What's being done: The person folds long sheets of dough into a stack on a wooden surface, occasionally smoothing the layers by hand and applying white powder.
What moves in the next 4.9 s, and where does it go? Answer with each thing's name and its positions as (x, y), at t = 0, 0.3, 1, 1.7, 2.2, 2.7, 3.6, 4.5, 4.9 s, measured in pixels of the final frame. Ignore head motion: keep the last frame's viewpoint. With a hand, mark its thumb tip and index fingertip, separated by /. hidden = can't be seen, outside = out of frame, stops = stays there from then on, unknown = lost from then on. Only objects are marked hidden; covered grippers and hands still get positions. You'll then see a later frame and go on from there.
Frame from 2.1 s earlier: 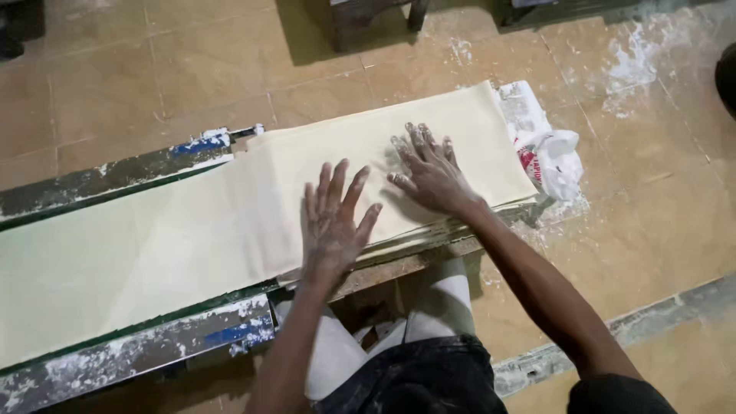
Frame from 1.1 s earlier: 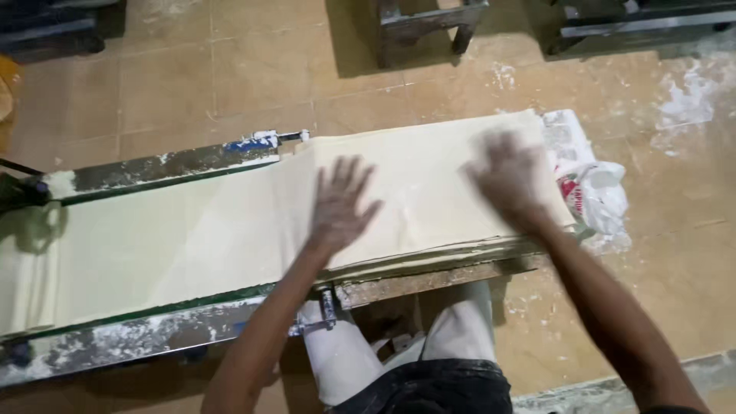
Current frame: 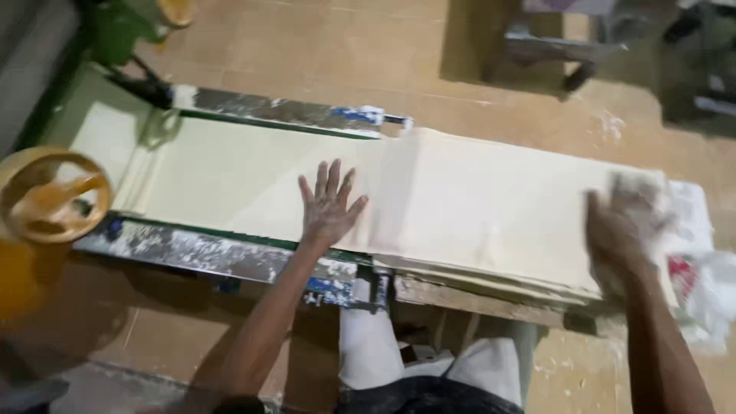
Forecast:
long pale dough sheet: (379, 195) (379, 195) (343, 188) (334, 198) (313, 189) (316, 200) (313, 209) (358, 188) (384, 194)
left hand: (374, 203)/(358, 174) (333, 236)/(328, 219) (199, 221)/(195, 224) (163, 172)/(143, 149) (105, 121)/(93, 137) (214, 226)/(173, 239) (164, 208)/(149, 219) (587, 296)/(590, 281) (684, 358)/(661, 331)
right hand: (578, 199)/(606, 181) (351, 187)/(354, 176) (202, 136)/(206, 126) (363, 188)/(363, 184) (378, 188)/(376, 181) (278, 139)/(281, 127) (177, 118)/(184, 120) (548, 165)/(540, 151) (627, 183)/(616, 168)

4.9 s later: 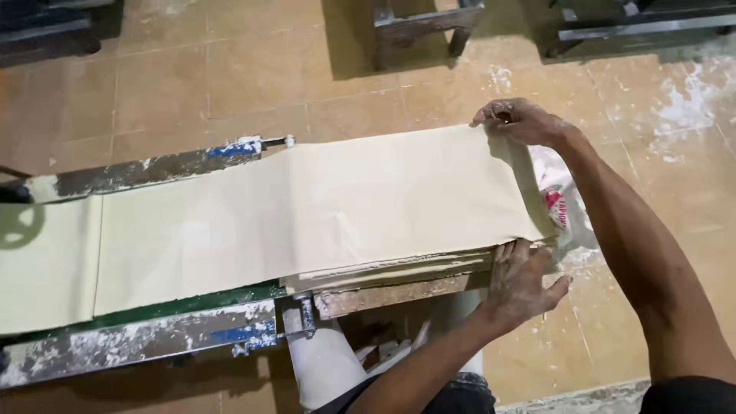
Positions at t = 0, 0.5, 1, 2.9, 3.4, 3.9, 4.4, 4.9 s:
long pale dough sheet: (305, 213) (306, 214) (295, 211) (295, 211) (263, 216) (233, 222) (247, 237) (173, 217)
left hand: (566, 287)/(548, 267) (578, 302)/(563, 283) (484, 282)/(460, 232) (266, 260)/(264, 233) (181, 320)/(181, 313) (66, 291)/(38, 281) (51, 306)/(33, 315) (196, 265)/(200, 264)
right hand: (487, 142)/(477, 130) (481, 149)/(487, 121) (577, 200)/(568, 186) (314, 204)/(322, 166) (77, 269)/(88, 262) (193, 284)/(191, 253) (134, 257)/(143, 243) (117, 201)/(151, 213)

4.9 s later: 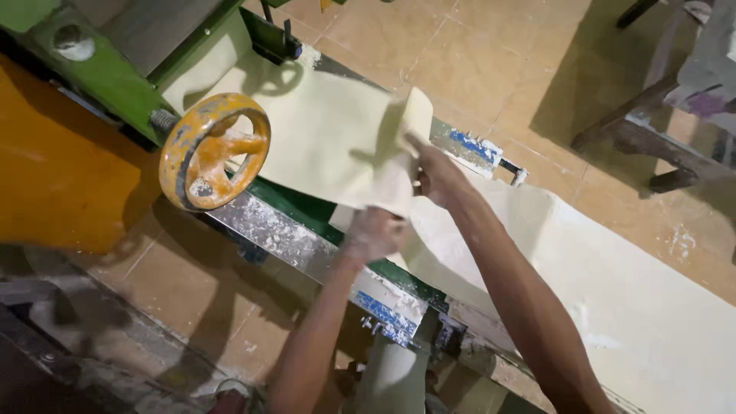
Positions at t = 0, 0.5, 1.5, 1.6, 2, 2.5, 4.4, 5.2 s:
long pale dough sheet: (368, 155) (400, 156) (453, 225) (455, 229) (469, 231) (453, 226) (453, 226) (449, 219)
left hand: (406, 232)/(405, 231) (448, 268)/(439, 264) (480, 352)/(462, 309) (483, 356)/(463, 309) (509, 380)/(494, 326) (596, 306)/(600, 264) (351, 205)/(311, 201) (255, 161)/(256, 156)
right hand: (409, 137)/(397, 156) (513, 153)/(518, 146) outside outside outside (697, 387)/outside (544, 327)/(541, 292) (703, 371)/(727, 345)

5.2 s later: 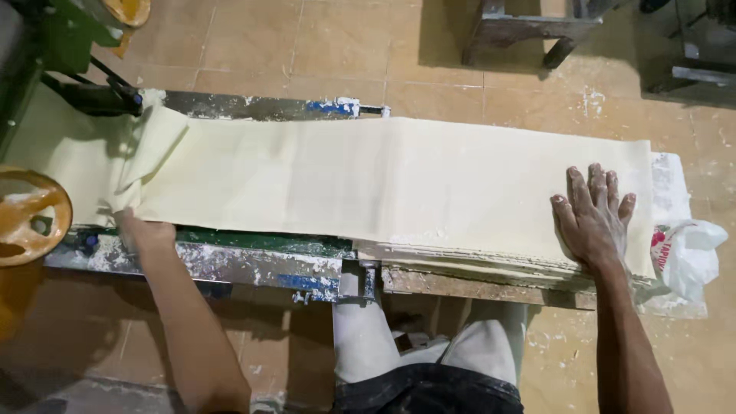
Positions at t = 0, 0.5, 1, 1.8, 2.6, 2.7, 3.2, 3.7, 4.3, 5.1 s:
long pale dough sheet: (351, 178) (333, 183) (314, 186) (324, 164) (339, 180) (340, 176) (357, 179) (357, 183) stops
left hand: (132, 207)/(137, 202) (69, 200)/(94, 172) (150, 194)/(160, 180) (317, 238)/(310, 228) (340, 245)/(307, 248) (352, 244)/(330, 260) (371, 231)/(348, 258) (369, 222)/(357, 255) (419, 233)/(399, 230) (520, 300)/(517, 260)
right hand: (559, 206)/(575, 176) (465, 231)/(468, 193) (318, 159)/(317, 164) (456, 141)/(455, 134) (615, 193)/(616, 212) (622, 192)/(627, 216) (652, 188)/(657, 211) (627, 218)/(663, 186) (622, 186)/(640, 166) (679, 272)/(673, 270)

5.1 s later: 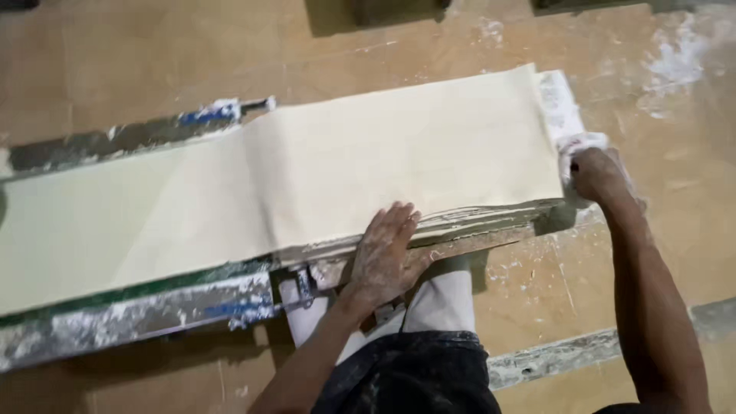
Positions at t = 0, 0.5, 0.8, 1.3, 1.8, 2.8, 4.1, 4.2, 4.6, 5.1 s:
long pale dough sheet: (276, 178) (276, 178) (276, 178) (276, 178) (254, 210) (160, 206) (262, 177) (263, 178) (284, 180) (295, 182)
left hand: (429, 260)/(419, 221) (397, 184)/(380, 151) (318, 160)/(286, 139) (137, 266)/(127, 266) (62, 290)/(78, 310) (235, 226)/(202, 225) (521, 243)/(519, 218) (527, 247)/(526, 221) (566, 247)/(558, 230) (594, 249)/(572, 232)
right hand: (580, 176)/(576, 175) (402, 187)/(396, 137) (382, 166)/(393, 141) (272, 143)/(278, 127) (16, 200)/(21, 190) (187, 83)/(189, 78) (448, 75)/(455, 74) (457, 74)/(462, 74) (490, 75)/(498, 77) (518, 70)/(525, 76)

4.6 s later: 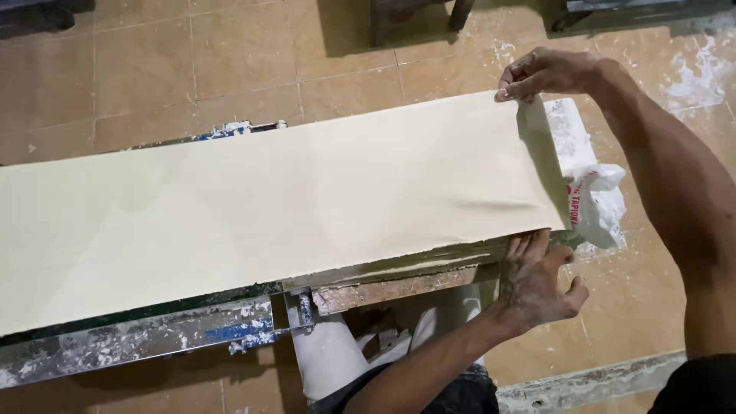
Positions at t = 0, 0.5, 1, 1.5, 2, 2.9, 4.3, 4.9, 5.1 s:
long pale dough sheet: (293, 201) (304, 204) (287, 213) (287, 213) (287, 213) (287, 213) (200, 231) (105, 232) (107, 218)
left hand: (577, 289)/(569, 269) (608, 290)/(585, 269) (577, 295)/(572, 272) (362, 155)/(336, 130) (321, 180)/(293, 154) (279, 207)/(281, 199) (124, 315)/(107, 309) (210, 253)/(195, 233) (287, 243)/(283, 221)
right hand: (501, 107)/(510, 109) (531, 102)/(538, 107) (473, 158)/(487, 122) (585, 186)/(583, 184) (591, 197)/(589, 207) (424, 195)/(427, 163) (21, 210)/(28, 203) (177, 121)/(179, 123) (218, 116)/(226, 114)

